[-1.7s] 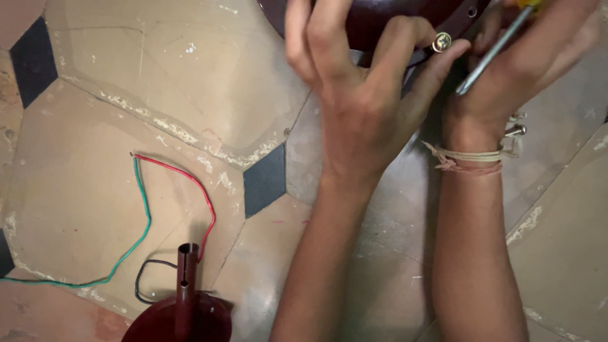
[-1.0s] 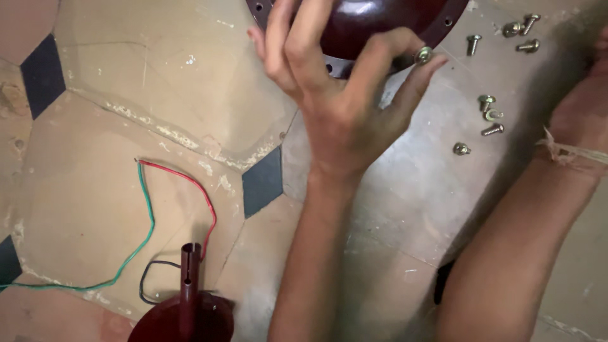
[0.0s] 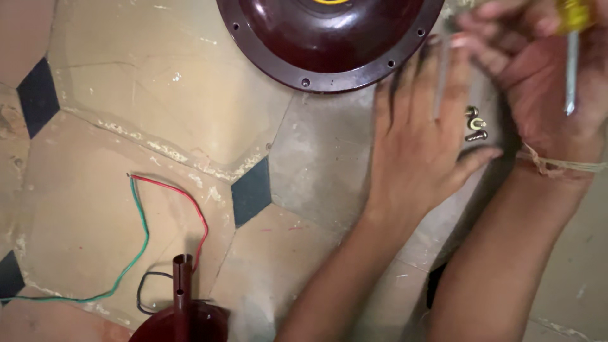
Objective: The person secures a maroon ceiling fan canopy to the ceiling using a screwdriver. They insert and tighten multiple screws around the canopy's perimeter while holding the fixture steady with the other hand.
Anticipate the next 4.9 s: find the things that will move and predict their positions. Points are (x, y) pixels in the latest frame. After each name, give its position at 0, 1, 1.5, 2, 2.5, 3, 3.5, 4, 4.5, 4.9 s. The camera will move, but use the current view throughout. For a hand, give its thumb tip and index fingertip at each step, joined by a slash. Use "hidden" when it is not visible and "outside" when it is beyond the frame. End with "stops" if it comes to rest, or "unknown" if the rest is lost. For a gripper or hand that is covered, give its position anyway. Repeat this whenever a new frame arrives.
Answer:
maroon ceiling fan housing: (329, 33) (329, 33) (329, 33) (329, 33) (329, 33) (329, 33) (329, 33) (329, 33) (361, 42) (364, 78)
yellow-handled screwdriver: (573, 49) (545, 64) (546, 52) (505, 52) (549, 102) (541, 98) (531, 98) (509, 55) (468, 45) (505, 46)
bunch of metal screws: (475, 123) (225, 139) (226, 145) (225, 150) (206, 158) (206, 158) (220, 154) (203, 167) stops
left hand: (502, 158)/(459, 47) (232, 122)/(221, 111) (244, 127)/(237, 121) (248, 130)/(229, 127) (433, 173)/(459, 134) (267, 148)/(279, 144) (202, 141)/(199, 121) (222, 148)/(204, 96) outside (254, 120)/(239, 49)
right hand: (595, 36)/(557, 28) (569, 35)/(535, 32) (575, 23)/(534, 30) (558, 25)/(504, 41) (555, 41)/(518, 36) (543, 35)/(507, 38) (528, 31)/(497, 39) (526, 24)/(495, 36) (525, 3)/(502, 13) (555, 10)/(519, 17)

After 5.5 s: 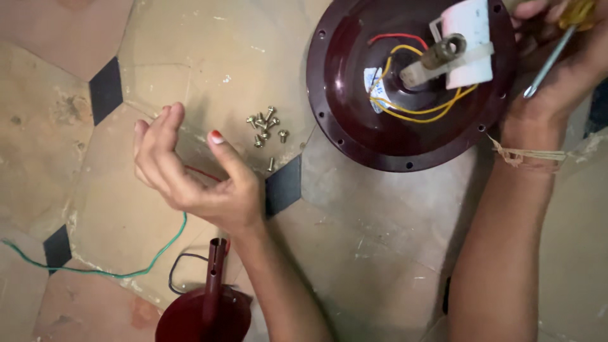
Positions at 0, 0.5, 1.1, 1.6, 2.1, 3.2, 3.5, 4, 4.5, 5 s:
maroon ceiling fan housing: (410, 78) (407, 81) (408, 82) (409, 81) (413, 81) (413, 82) (416, 82) (414, 80) (414, 79) (421, 61)
yellow-handled screwdriver: (561, 46) (550, 52) (552, 53) (554, 52) (560, 51) (570, 58) (571, 63) (572, 64) (568, 63) (539, 47)
metal screw: hidden hidden (299, 114) (321, 114) hidden (335, 139) (344, 148) (374, 157) hidden hidden
left hand: (213, 131)/(184, 107) (271, 127)/(260, 112) (305, 119)/(288, 109) (316, 117)/(315, 104) (308, 118)/(322, 108) (329, 131)/(331, 128) (338, 147)/(337, 137) (371, 165)/(367, 143) (385, 162)/(390, 133) (408, 120)/(422, 119)
right hand: (595, 21)/(547, 35) (598, 21)/(544, 41) (595, 23)/(544, 39) (598, 22)/(550, 35) (603, 23)/(557, 32) (595, 31)/(555, 42) (598, 30)/(561, 40) (597, 31)/(558, 39) (598, 32)/(557, 35) (596, 37)/(554, 35)

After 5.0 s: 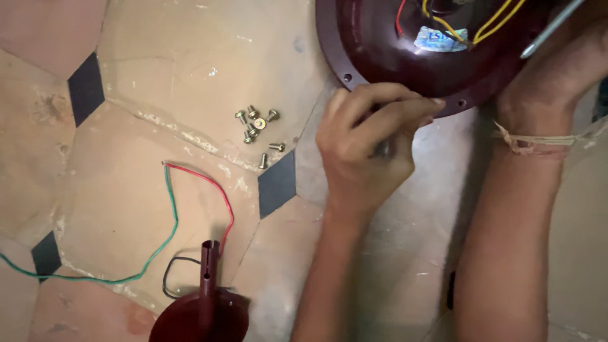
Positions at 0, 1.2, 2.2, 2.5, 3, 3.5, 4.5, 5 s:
maroon ceiling fan housing: (432, 43) (428, 33) (431, 34) (431, 32) (437, 32) (431, 35) (416, 26) (412, 30)
yellow-handled screwdriver: (553, 27) (546, 2) (564, 14) (545, 61) (555, 37) (572, 23) (567, 11) (525, 18)
metal screw: hidden hidden hidden (438, 86) (438, 86) hidden hidden (413, 73)
left hand: (416, 110)/(432, 109) (432, 94)/(438, 98) (429, 90)/(441, 81) (435, 101)/(427, 61) (436, 111)/(454, 81) (440, 118)/(450, 108) (437, 108)/(441, 96) (411, 82)/(404, 66)
right hand: outside/(571, 13) outside outside outside/(564, 38) outside/(583, 12) outside/(574, 32) outside/(591, 4) outside

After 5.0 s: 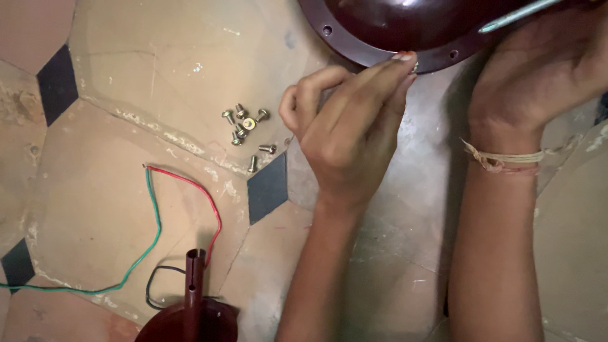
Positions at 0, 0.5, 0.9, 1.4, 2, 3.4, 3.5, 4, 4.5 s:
maroon ceiling fan housing: (409, 26) (411, 28) (413, 18) (395, 18) (403, 20) (397, 24) stops
yellow-handled screwdriver: (523, 13) (519, 16) (537, 4) (528, 25) (530, 17) (523, 16) (522, 14) (508, 17) (511, 16)
metal screw: (414, 66) (415, 70) (416, 65) (423, 62) (417, 70) (385, 52) (377, 50) (426, 55) hidden
left hand: (411, 76)/(405, 59) (405, 69)/(407, 58) (408, 76)/(411, 57) (417, 80)/(426, 69) (428, 77)/(410, 57) (378, 62)/(370, 31) (377, 61)/(366, 28) (410, 63)/(416, 42) (416, 58)/(419, 46)
right hand: outside outside outside outside outside outside/(561, 0) outside/(560, 1) (600, 8)/(548, 3) (599, 6)/outside

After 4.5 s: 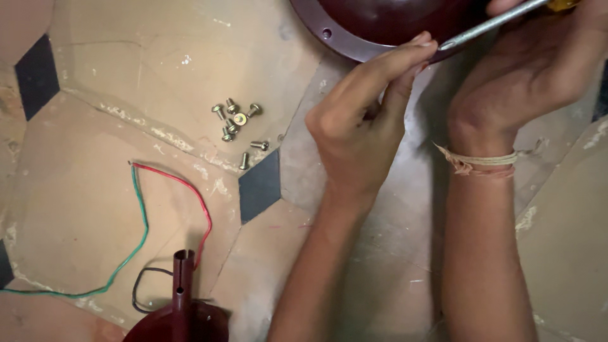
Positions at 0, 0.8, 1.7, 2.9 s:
left hand: (418, 56)/(421, 44) (420, 56)/(420, 51) (417, 61)/(425, 51) (400, 74)/(425, 43)
right hand: (595, 8)/outside (596, 8)/outside (601, 6)/(542, 9) (599, 12)/(538, 13)

